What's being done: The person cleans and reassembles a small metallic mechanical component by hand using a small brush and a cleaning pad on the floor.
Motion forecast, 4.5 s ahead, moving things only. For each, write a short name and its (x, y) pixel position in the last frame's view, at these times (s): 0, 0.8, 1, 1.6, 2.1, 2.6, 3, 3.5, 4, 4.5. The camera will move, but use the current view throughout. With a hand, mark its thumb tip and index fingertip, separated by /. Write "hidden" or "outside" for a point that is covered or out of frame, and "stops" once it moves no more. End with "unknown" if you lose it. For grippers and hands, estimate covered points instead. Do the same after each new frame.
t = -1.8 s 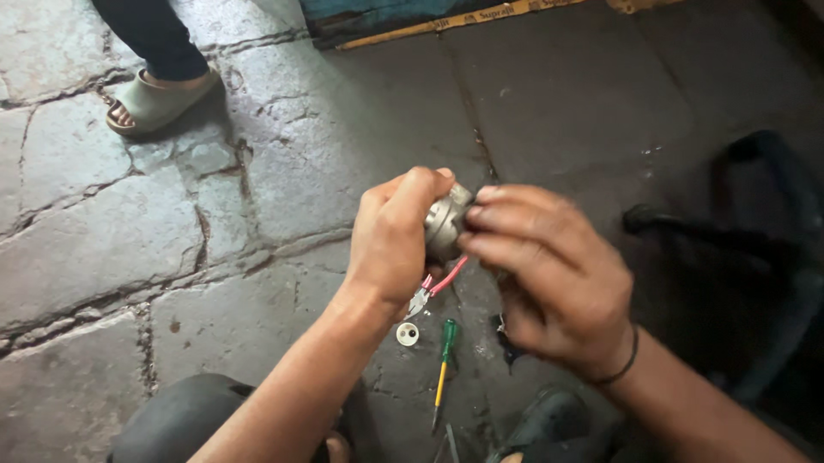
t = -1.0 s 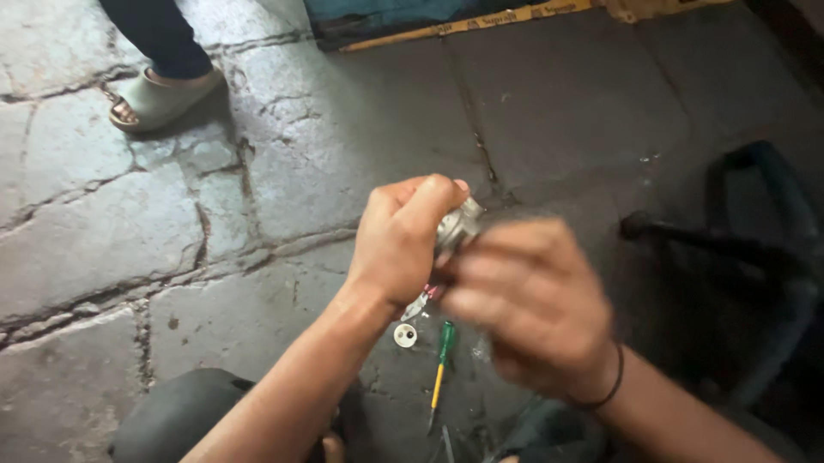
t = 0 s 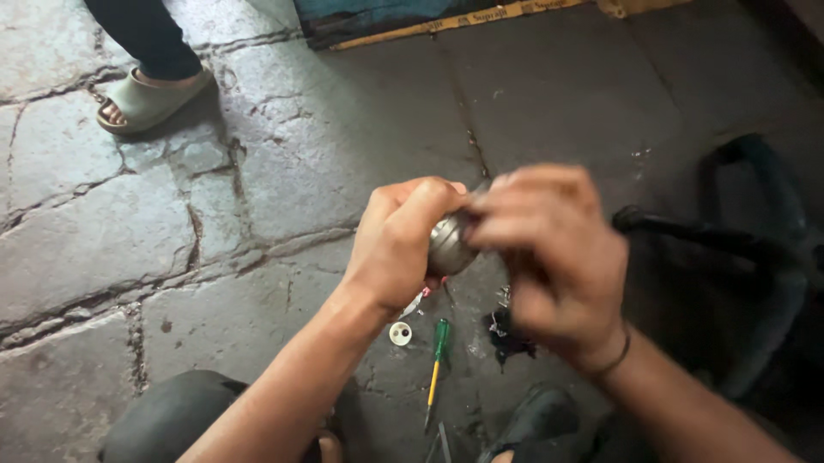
silver cylindrical metal housing: (451, 243) (450, 236) (452, 250) (455, 236) (449, 226) (448, 227) (445, 222) (447, 233) (450, 227) (440, 222)
dark folded abrasive pad: hidden hidden hidden (555, 177) (481, 268) (485, 260) (477, 274) (479, 264) (483, 253) (480, 275)
left hand: (449, 189)/(471, 218) (450, 185)/(470, 221) (456, 194)/(481, 215) (453, 191)/(481, 199) (436, 172)/(456, 199) (435, 174)/(453, 201) (431, 171)/(448, 199) (433, 174)/(446, 204) (438, 176)/(445, 208) (424, 167)/(439, 194)
right hand: (508, 243)/(480, 230) (478, 294)/(444, 286) (519, 246)/(485, 231) (542, 182)/(547, 165) (489, 281)/(471, 228) (491, 256)/(477, 217) (492, 280)/(463, 232) (483, 265)/(471, 223) (483, 254)/(470, 210) (486, 288)/(468, 242)

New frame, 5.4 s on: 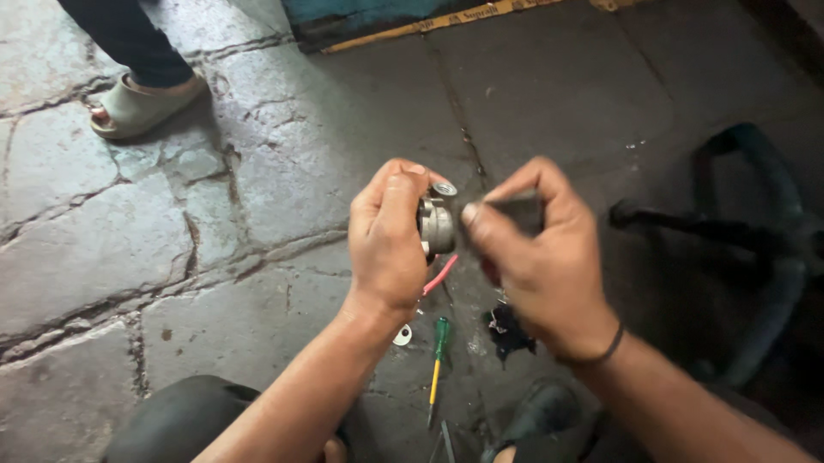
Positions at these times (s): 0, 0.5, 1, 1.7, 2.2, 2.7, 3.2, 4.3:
dark folded abrasive pad: (512, 215) (526, 210) (498, 223) (502, 225) (502, 223) (504, 218) (500, 228) (505, 218)
left hand: (411, 175)/(437, 194) (407, 171)/(432, 190) (399, 171)/(437, 188) (399, 164)/(435, 194) (402, 159)/(435, 190) (407, 160)/(440, 191) (399, 162)/(435, 190) (392, 168)/(428, 188)
right hand: (471, 213)/(492, 211) (500, 200)/(524, 192) (452, 226)/(458, 209) (456, 226)/(460, 219) (458, 224)/(464, 216) (461, 219)/(467, 218) (454, 227)/(462, 223) (459, 216)/(463, 214)

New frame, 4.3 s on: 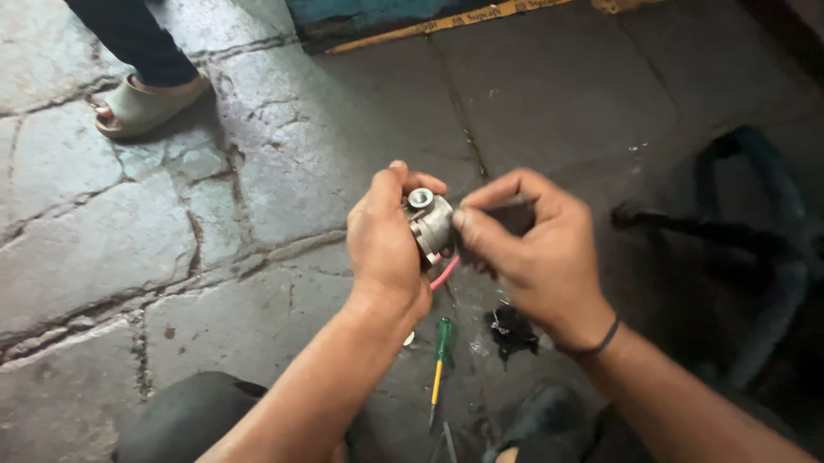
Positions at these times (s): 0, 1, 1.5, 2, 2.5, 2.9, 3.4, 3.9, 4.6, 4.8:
silver cylindrical metal housing: (429, 225) (431, 230) (440, 240) (437, 233) (419, 230) (449, 245) (453, 251) (422, 227) (435, 237) (436, 236)
dark folded abrasive pad: (507, 219) (512, 215) (509, 219) (504, 219) (534, 203) (513, 206) (516, 213) (516, 214) (492, 230) (491, 242)
left hand: (395, 168)/(431, 188) (410, 178)/(417, 173) (416, 197)/(412, 176) (404, 189)/(400, 170) (400, 187)/(403, 170) (427, 197)/(436, 203) (430, 197)/(439, 206) (392, 165)/(415, 189) (411, 184)/(433, 202) (409, 182)/(429, 198)
right hand: (462, 216)/(466, 214) (464, 226)/(475, 221) (465, 211)/(482, 205) (463, 214)/(479, 208) (503, 199)/(515, 181) (473, 208)/(478, 194) (473, 212)/(479, 202) (477, 222)/(483, 203) (449, 238)/(462, 231) (443, 246)/(458, 241)

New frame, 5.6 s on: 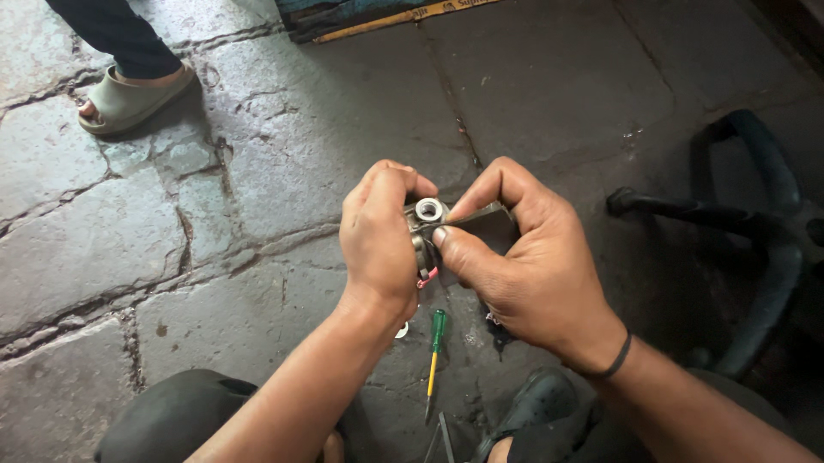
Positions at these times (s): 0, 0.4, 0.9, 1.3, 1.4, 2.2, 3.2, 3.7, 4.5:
silver cylindrical metal housing: (426, 231) (430, 229) (422, 236) (418, 229) (419, 231) (425, 219) (418, 223) (411, 225) (428, 223)
dark folded abrasive pad: (484, 229) (485, 236) (482, 232) (483, 245) (489, 230) (481, 230) (470, 248) (545, 193) (488, 222)
left hand: (398, 176)/(422, 194) (406, 178)/(428, 197) (407, 180)/(428, 195) (399, 177)/(420, 189) (398, 176)/(419, 189) (393, 170)/(417, 188) (380, 169)/(407, 187) (378, 159)/(404, 186) (400, 162)/(427, 185)
right hand: (442, 237)/(460, 226) (442, 247)/(457, 237) (438, 241)/(457, 229) (446, 266)/(456, 249) (446, 243)/(459, 222) (433, 235)/(450, 226) (423, 242)/(442, 233) (513, 177)/(524, 169) (439, 216)/(446, 202)

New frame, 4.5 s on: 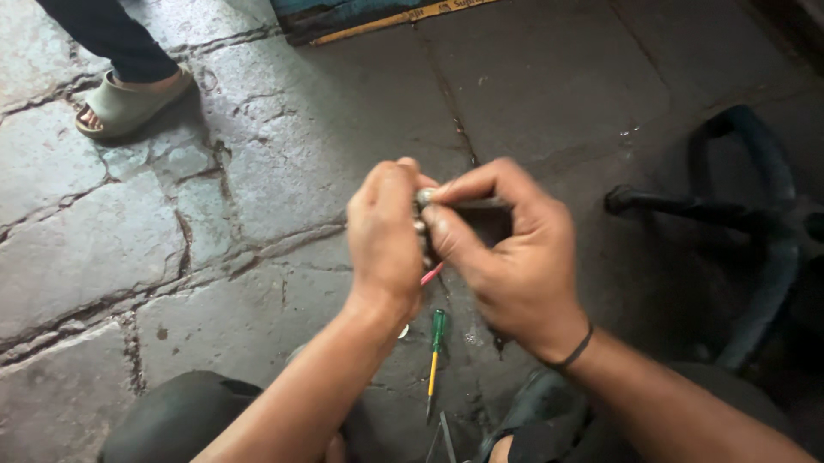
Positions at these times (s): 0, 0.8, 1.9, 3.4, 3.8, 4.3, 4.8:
silver cylindrical metal housing: (424, 223) (429, 221) (425, 223) (442, 232) (433, 231) (420, 226) (419, 220)
dark folded abrasive pad: (482, 220) (477, 207) (485, 209) (503, 195) (519, 195) (479, 243) (474, 248)
left hand: (396, 162)/(422, 185) (395, 158)/(420, 184) (392, 166)/(410, 187) (412, 164)/(429, 186) (406, 160)/(429, 189) stops
right hand: (433, 215)/(440, 201) (442, 184)/(470, 186) (449, 185)/(479, 188) (467, 178)/(492, 187) (484, 180)/(505, 184) (433, 246)/(448, 236) (430, 239)/(449, 234)

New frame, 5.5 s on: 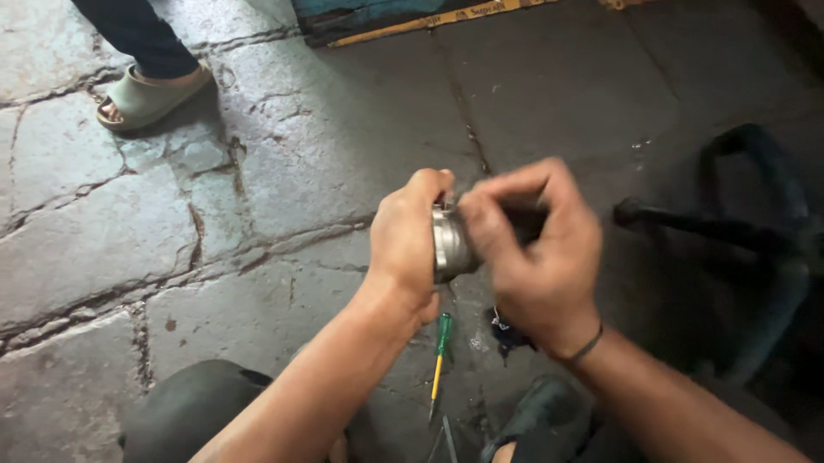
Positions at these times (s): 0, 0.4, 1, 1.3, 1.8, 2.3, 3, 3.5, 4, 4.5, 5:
silver cylindrical metal housing: (451, 242) (418, 219) (444, 236) (443, 223) (433, 219) (420, 216) (432, 220) (448, 237) (436, 239) (415, 224) (415, 225)
dark folded abrasive pad: (515, 221) (490, 257) (500, 222) (495, 241) (490, 237) (522, 203) (508, 221) (521, 211) (514, 226) (508, 241) (518, 210)
left hand: (432, 171)/(445, 192) (399, 154)/(418, 177) (427, 166)/(444, 200) (425, 167)/(444, 198) (417, 158)/(433, 181) (401, 148)/(421, 185) (415, 160)/(436, 184) (430, 179)/(441, 198) (418, 176)/(430, 188) (409, 165)/(427, 189) (412, 165)/(433, 189)
right hand: (471, 197)/(490, 191) (446, 252)/(465, 237) (456, 211)/(480, 203) (450, 229)/(477, 223) (444, 224)/(471, 219) (514, 186)/(528, 171) (475, 218)/(475, 203) (478, 209)/(482, 208) (470, 226)/(477, 216) (464, 247)/(471, 236) (494, 210)/(494, 189)

